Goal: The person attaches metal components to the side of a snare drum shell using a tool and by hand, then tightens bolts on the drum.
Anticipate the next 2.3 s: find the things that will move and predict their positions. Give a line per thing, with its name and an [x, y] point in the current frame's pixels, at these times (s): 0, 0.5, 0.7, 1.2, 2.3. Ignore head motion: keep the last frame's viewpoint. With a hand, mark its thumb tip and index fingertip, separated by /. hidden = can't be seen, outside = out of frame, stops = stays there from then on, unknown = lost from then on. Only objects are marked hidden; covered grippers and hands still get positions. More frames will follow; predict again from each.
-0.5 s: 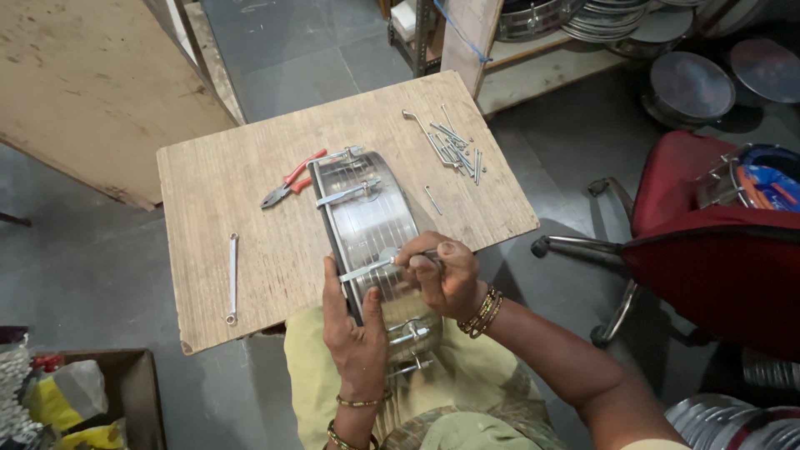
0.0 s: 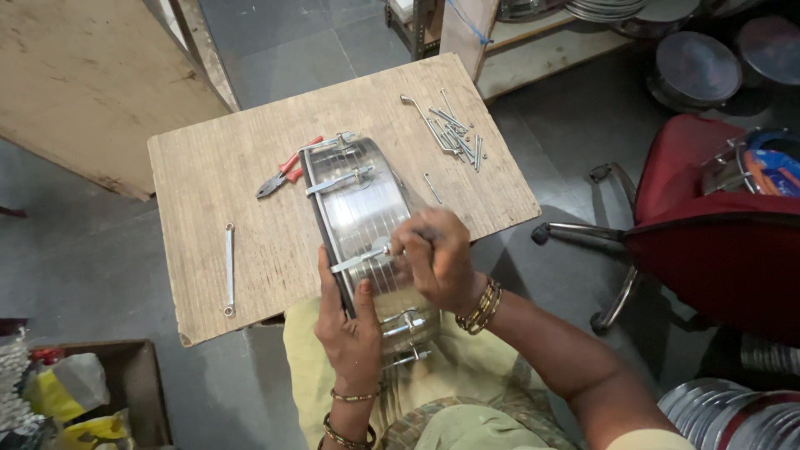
small metal wrench: [421, 235] [397, 189] [430, 208] [407, 248] hidden
left hand: [364, 281]/[322, 249] [360, 277]/[319, 247] [363, 278]/[321, 246] [361, 287]/[318, 255] [344, 217]/[322, 175]
right hand: [406, 233]/[408, 222] [386, 188]/[382, 130] [415, 213]/[427, 167] [397, 245]/[396, 233] [396, 250]/[401, 208]

